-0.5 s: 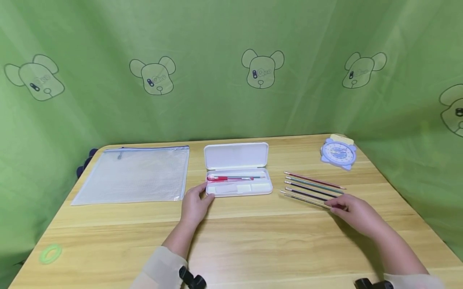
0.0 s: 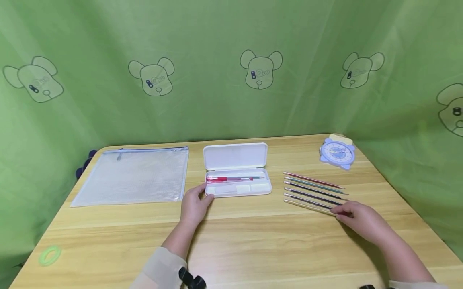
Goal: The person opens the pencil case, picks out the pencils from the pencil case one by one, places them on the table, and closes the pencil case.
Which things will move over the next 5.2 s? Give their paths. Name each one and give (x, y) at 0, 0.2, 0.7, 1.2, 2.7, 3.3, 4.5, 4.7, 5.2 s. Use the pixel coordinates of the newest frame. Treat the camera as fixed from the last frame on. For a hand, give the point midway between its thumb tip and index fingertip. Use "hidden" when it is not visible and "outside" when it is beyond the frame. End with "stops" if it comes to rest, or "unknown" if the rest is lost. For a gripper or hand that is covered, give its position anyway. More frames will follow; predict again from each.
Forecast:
teal pencil: (240, 177) (240, 177) (240, 177) (240, 177) (239, 177) (238, 172) (309, 204) (314, 211) (319, 218)
right hand: (343, 213) (343, 214) (336, 207) (308, 184) (264, 176) (267, 172) (341, 210) (347, 217) (352, 225)

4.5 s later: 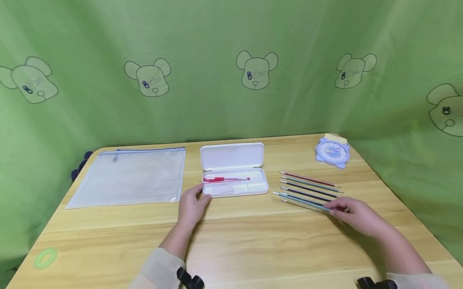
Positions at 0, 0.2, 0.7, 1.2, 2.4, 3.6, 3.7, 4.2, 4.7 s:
teal pencil: (305, 202) (310, 209) (315, 217) stops
right hand: (336, 208) (342, 215) (347, 223) (343, 214) (278, 150) (278, 168) (278, 171) (277, 180) (275, 180)

